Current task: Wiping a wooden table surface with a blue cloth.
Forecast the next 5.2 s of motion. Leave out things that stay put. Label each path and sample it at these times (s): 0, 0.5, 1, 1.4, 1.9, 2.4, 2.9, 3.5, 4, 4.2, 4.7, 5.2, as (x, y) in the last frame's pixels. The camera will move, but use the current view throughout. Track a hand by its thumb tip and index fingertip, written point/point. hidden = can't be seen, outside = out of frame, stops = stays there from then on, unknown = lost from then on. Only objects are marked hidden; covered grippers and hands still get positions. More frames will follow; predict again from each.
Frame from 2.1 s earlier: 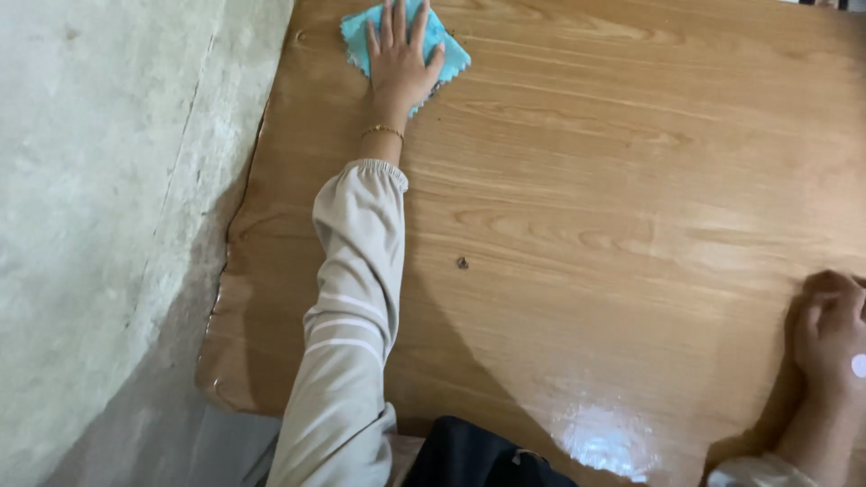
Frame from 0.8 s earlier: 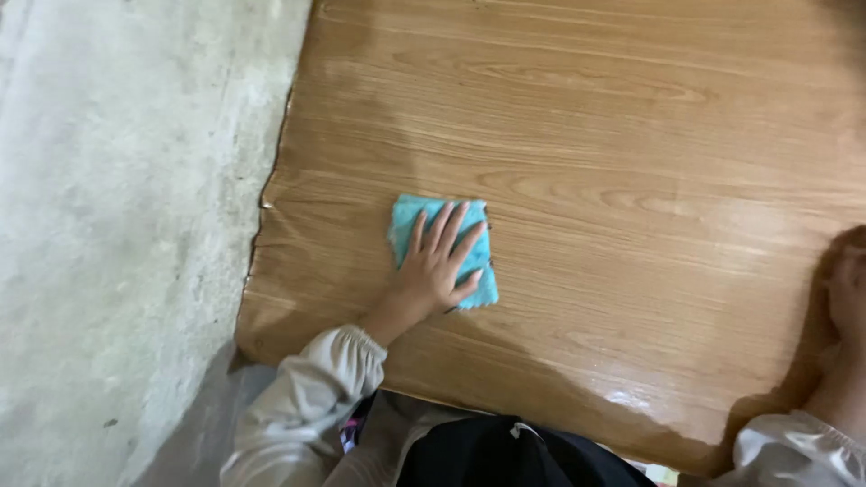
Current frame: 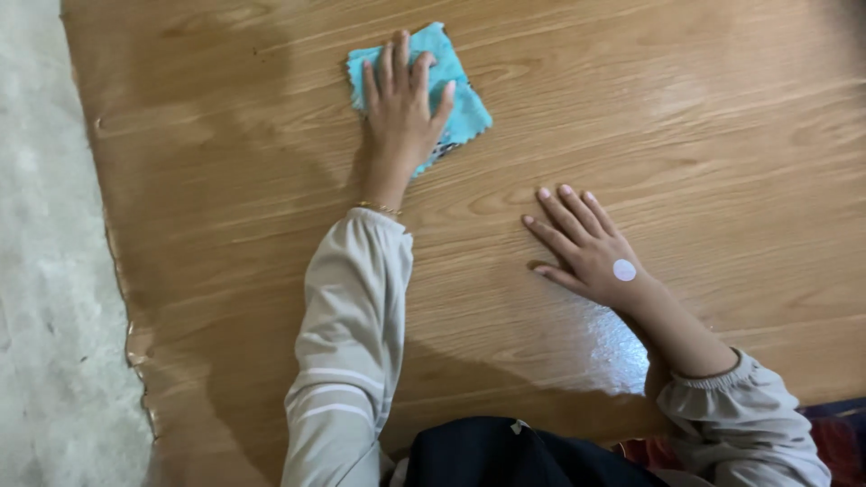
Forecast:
folded light blue cloth: (422, 97) (520, 188) (569, 280) (607, 248) (705, 195) (569, 275) (558, 275) (587, 244) (670, 197) (669, 198) (588, 240) (593, 235)
left hand: (452, 86)/(427, 51) (507, 211)/(490, 158) (515, 316)/(508, 251) (453, 247)/(479, 230) (441, 224)/(443, 242) (452, 221)/(441, 250) (451, 219)/(445, 250) (449, 221)/(443, 248) (463, 241)/(476, 246) (465, 244)/(478, 247) (468, 245)/(475, 255) (470, 253)/(483, 260)
right hand: (534, 269)/(528, 215) (540, 274)/(542, 237) (511, 307)/(543, 247) (558, 259)/(584, 199) (666, 189)/(729, 134) (532, 303)/(541, 232) (526, 308)/(518, 247) (552, 271)/(554, 208) (629, 200)/(659, 155) (627, 202)/(658, 154) (552, 260)/(562, 203) (556, 257)/(564, 200)

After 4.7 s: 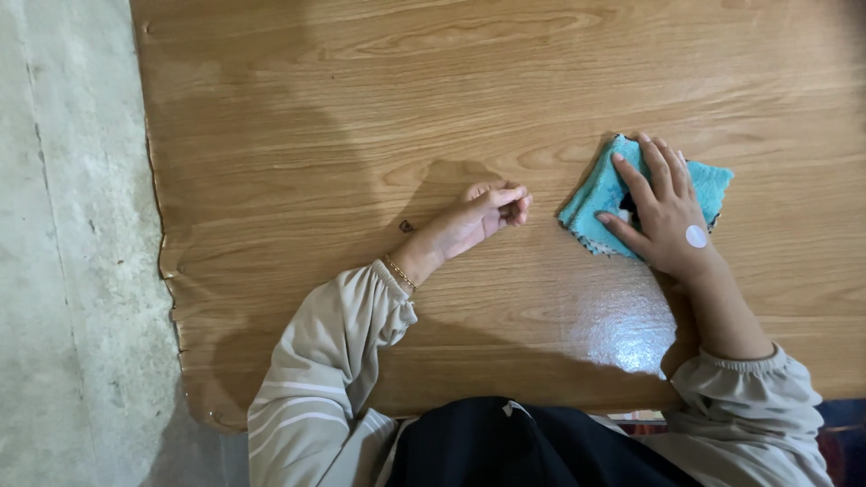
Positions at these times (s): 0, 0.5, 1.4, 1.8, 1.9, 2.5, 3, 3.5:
folded light blue cloth: (643, 196) (648, 191) (653, 194) (766, 158) (809, 155) (719, 259) outside (561, 323)
left hand: (515, 190)/(520, 202) (517, 198)/(528, 208) (519, 187)/(523, 199) (511, 184)/(511, 198) (513, 184)/(511, 198) (524, 191)/(524, 204) (551, 224)/(543, 236) (549, 224)/(545, 234)
right hand: (599, 216)/(619, 156) (604, 213)/(622, 152) (612, 215)/(628, 152) (723, 163)/(764, 112) (762, 150)/(815, 105) (657, 285)/(722, 213) outside (548, 381)/(520, 308)

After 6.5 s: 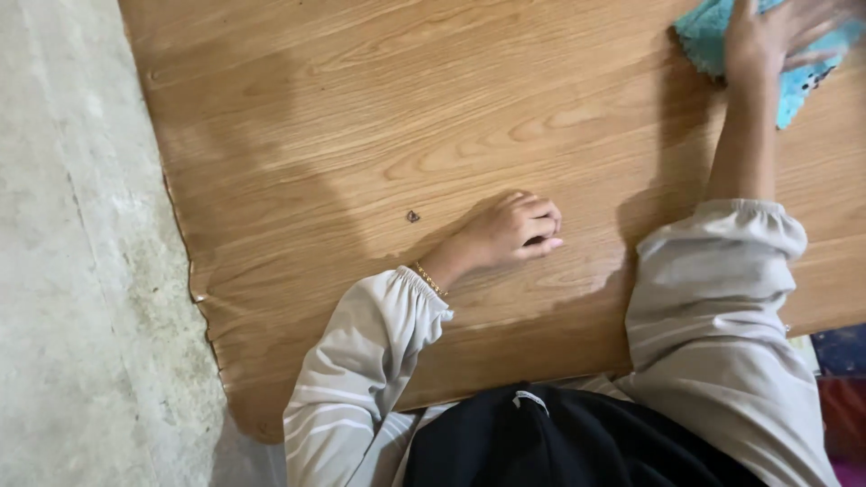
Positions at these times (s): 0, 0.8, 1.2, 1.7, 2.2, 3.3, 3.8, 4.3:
folded light blue cloth: (765, 43) outside outside (785, 14) (623, 8) outside outside (554, 224)
left hand: (560, 247)/(551, 238) (551, 216)/(542, 209) (555, 227)/(545, 214) (555, 232)/(542, 218) (548, 234)/(538, 222) (532, 246)/(529, 232) (531, 246)/(529, 221) (531, 302)/(537, 284)

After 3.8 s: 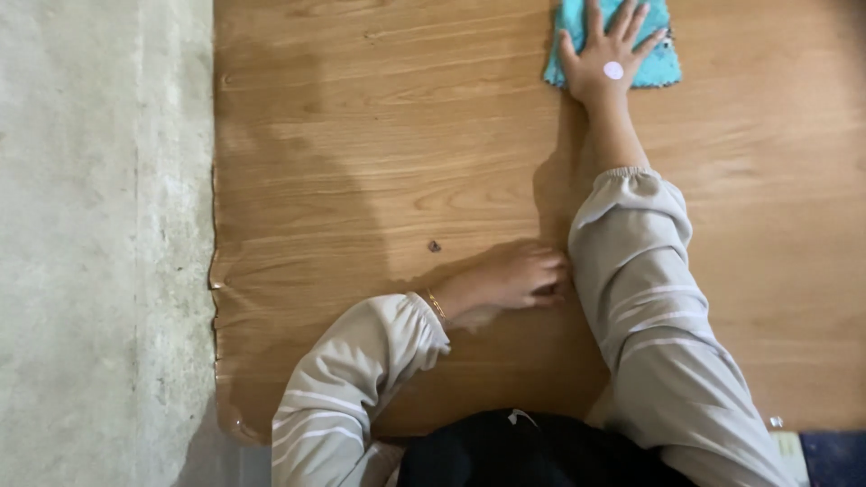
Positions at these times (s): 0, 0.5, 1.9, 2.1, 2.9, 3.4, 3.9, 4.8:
folded light blue cloth: (613, 39) (586, 288) (574, 274) (622, 210) (835, 188) (669, 187) (858, 171) (575, 213)
left hand: (560, 307)/(560, 282) (557, 364)/(566, 345) (554, 303)/(563, 299) (554, 301)/(568, 299) (563, 324)/(571, 317) (558, 331)/(577, 311) (561, 333)/(582, 320) (556, 335)/(567, 328)
right hand: (564, 31)/outside (536, 325)/(535, 267) (548, 317)/(531, 260) (588, 242)/(589, 184) (799, 162)/(862, 146) (628, 202)/(646, 148) (851, 161)/outside (538, 246)/(537, 192)

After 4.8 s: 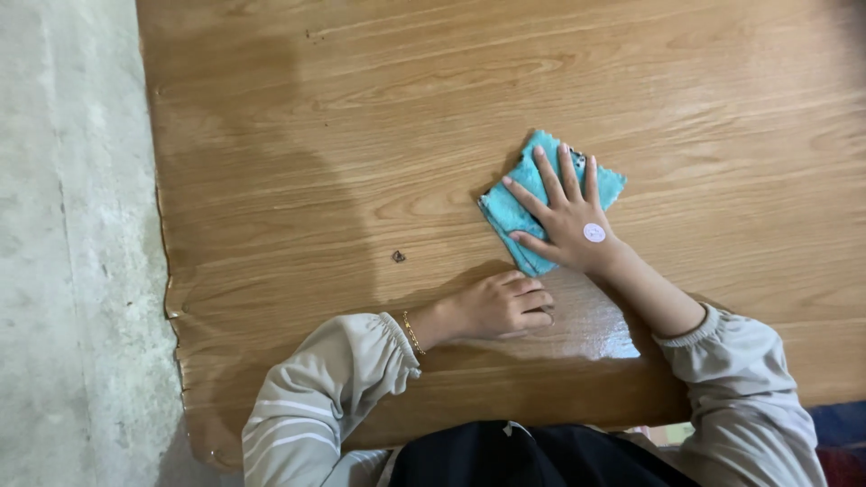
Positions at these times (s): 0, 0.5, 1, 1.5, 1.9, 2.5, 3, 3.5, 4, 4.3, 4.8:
folded light blue cloth: (548, 200) (744, 94) (757, 87) (469, 181) (673, 64) (721, 133) (590, 226) (744, 159) (573, 232) (594, 206) (804, 153)
left hand: (535, 326)/(545, 318) (537, 326)/(572, 315) (547, 324)/(564, 313) (541, 330)/(569, 320) (546, 325)/(560, 311) (547, 324)/(576, 288) (547, 328)/(572, 297) stops
right hand: (513, 237)/(509, 180) (708, 96)/(750, 51) (737, 76)/(794, 46) (448, 222)/(426, 170) (632, 70)/(661, 18) (687, 144)/(707, 98) (559, 247)/(565, 222) (796, 125)/(813, 91) (551, 240)/(545, 185) (559, 228)/(548, 181) (806, 134)/(841, 104)

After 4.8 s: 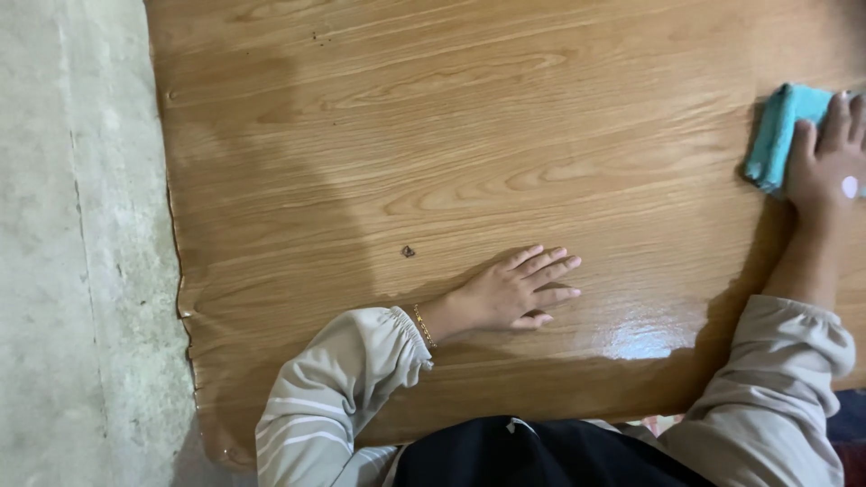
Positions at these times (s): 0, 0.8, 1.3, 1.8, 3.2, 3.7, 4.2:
folded light blue cloth: (804, 141) (677, 153) (766, 151) (600, 186) (849, 277) (608, 210) (567, 225)
left hand: (551, 321)/(579, 287) (550, 324)/(577, 287) (551, 324)/(582, 288) (547, 318)/(573, 286) (554, 306)/(573, 295) (558, 292)/(585, 278) (569, 264)/(584, 214)
right hand: (805, 121)/(839, 91) (654, 164)/(641, 136) (742, 141)/(769, 101) (566, 218)/(550, 173) (813, 265)/(861, 225) (572, 227)/(588, 164) (601, 191)/(586, 178)

